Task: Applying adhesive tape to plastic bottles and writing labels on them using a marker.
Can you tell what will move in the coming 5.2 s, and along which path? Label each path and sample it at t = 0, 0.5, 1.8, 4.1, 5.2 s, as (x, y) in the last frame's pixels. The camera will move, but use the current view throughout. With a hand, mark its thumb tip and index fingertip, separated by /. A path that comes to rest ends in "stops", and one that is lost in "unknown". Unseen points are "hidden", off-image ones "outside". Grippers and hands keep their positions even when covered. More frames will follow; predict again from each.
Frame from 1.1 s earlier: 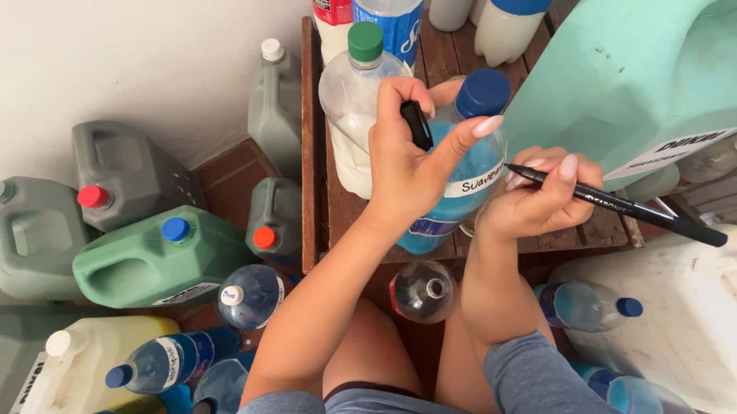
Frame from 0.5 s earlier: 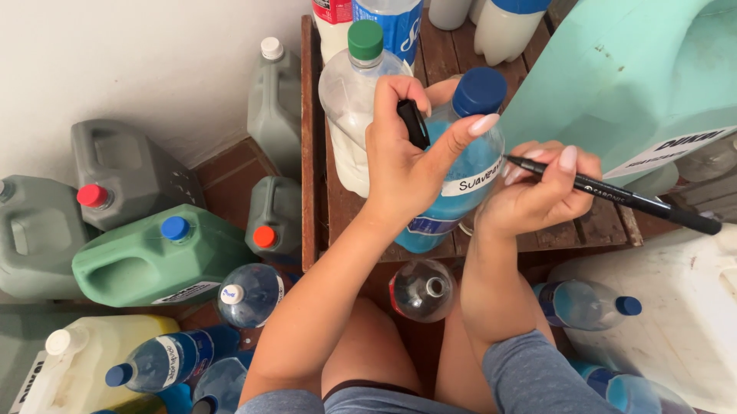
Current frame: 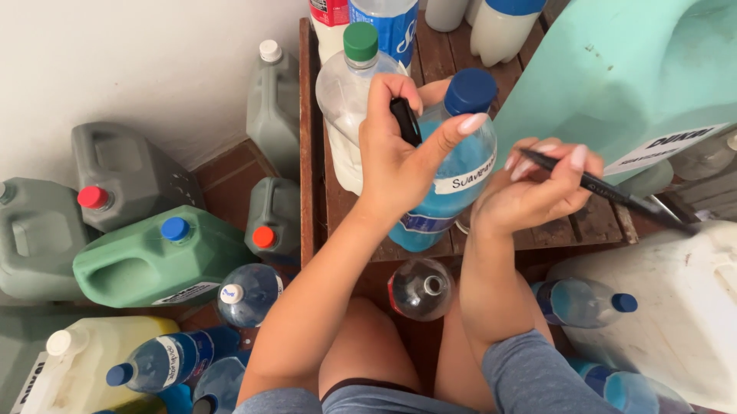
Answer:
blue-liquid bottle with handwritten Suavizante label: (447, 170) (430, 183) (438, 193) (438, 193) (448, 192)
black marker: (605, 190) (570, 179) (642, 306) (637, 234) (545, 207)
black marker cap: (405, 121) (382, 120) (431, 283) hidden hidden
left hand: (471, 118)/(412, 110) (437, 125)/(390, 110) (445, 295)/(422, 282) (521, 116)/(507, 56) (502, 131)/(470, 98)
right hand: (578, 154)/(554, 155) (557, 152)/(564, 122) (575, 258)/(547, 255) (648, 231)/(658, 213) (545, 210)/(548, 198)

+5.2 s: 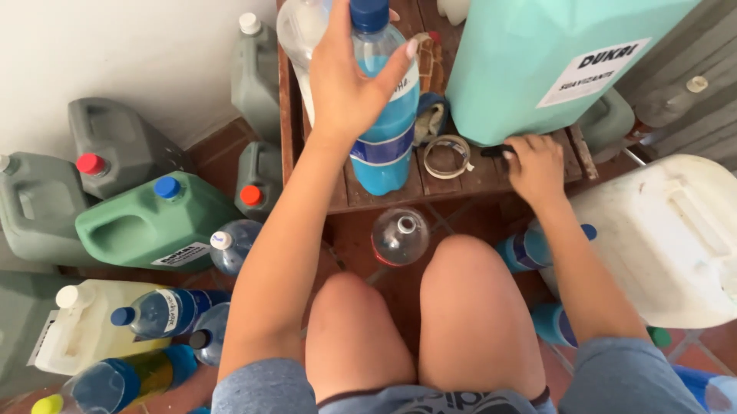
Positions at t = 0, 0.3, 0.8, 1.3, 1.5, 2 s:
roll of adhesive tape: (446, 158) (447, 156) (548, 158) (569, 148) (565, 145) (555, 149)
left hand: (413, 39)/(383, 11) (414, 44)/outside (415, 41)/outside (417, 36)/outside (415, 37)/outside (410, 41)/outside
right hand: (506, 154)/(508, 144) (454, 165)/(479, 159) (573, 167)/(572, 161) (577, 155)/(600, 148) (563, 146)/(591, 141) (467, 68)/(456, 57)

